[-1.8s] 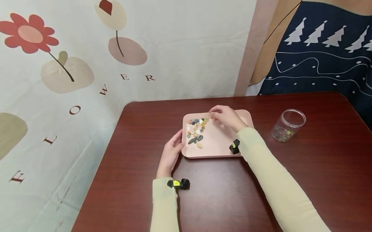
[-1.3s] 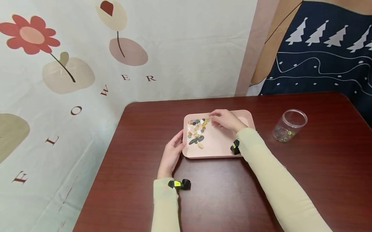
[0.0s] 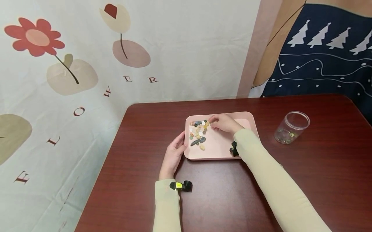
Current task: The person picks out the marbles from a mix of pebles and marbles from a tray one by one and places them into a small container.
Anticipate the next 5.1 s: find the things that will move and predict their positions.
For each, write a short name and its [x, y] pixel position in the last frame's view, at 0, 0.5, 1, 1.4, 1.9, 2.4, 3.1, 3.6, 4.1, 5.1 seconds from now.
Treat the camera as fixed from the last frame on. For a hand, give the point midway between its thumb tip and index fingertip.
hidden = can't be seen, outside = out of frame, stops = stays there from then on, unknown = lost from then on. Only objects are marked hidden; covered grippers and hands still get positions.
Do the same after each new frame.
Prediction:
greenish glass marble: [210, 122] [211, 125] [212, 125] [211, 123] [211, 121] [214, 120] [219, 120] [227, 124] [233, 127] [248, 128]
right hand: [205, 124] [207, 127] [207, 126] [207, 124] [206, 120] [208, 119] [213, 120] [219, 124] [225, 127] [240, 128]

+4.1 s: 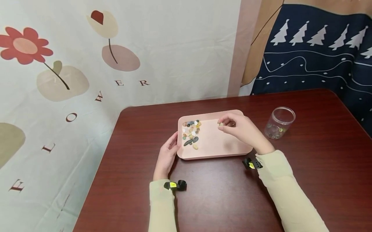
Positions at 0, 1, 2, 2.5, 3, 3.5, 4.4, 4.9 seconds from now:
greenish glass marble: [221, 124] [234, 124] [244, 121] [253, 117] [262, 114] [271, 110] [284, 107] [289, 108]
right hand: [214, 125] [228, 125] [238, 121] [249, 117] [258, 114] [268, 110] [281, 107] [285, 106]

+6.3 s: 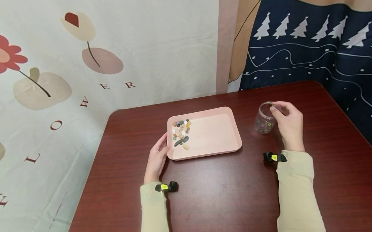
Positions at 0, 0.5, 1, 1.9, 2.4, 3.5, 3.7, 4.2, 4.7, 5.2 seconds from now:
right hand: [268, 104] [268, 105] [268, 105] [268, 104] [271, 102] [268, 98] [266, 99] [262, 99] [255, 100] [243, 104]

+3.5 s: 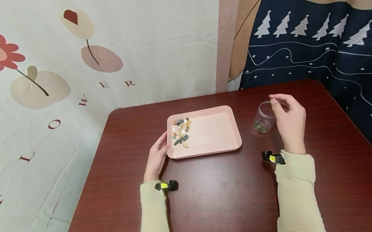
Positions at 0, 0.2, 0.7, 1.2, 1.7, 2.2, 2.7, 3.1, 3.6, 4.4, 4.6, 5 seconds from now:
right hand: [269, 97] [266, 97] [263, 98] [256, 99] [243, 103] [239, 105] [239, 105] [234, 107] [224, 112] [210, 107] [207, 104] [200, 106]

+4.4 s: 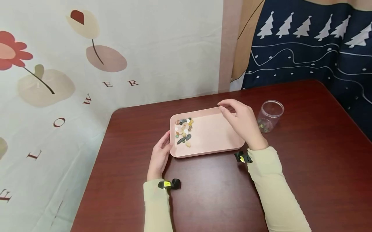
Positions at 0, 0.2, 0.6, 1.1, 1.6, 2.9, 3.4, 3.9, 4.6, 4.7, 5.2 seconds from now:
right hand: [214, 106] [211, 103] [203, 105] [199, 110] [194, 114] [187, 126] [185, 127] [185, 130] stops

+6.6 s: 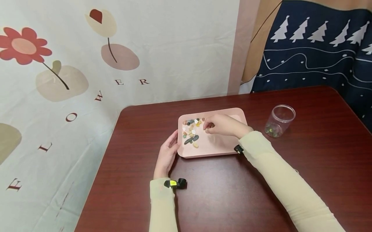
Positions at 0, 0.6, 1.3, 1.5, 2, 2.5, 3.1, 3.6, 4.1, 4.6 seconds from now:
dark glass marble: [205, 130] [209, 131] [217, 132] [219, 134] [223, 134] [226, 135] [234, 129] [247, 121] [261, 114] [275, 107]
right hand: [200, 131] [205, 133] [212, 134] [214, 135] [218, 136] [221, 136] [230, 129] [243, 121] [258, 114] [273, 107]

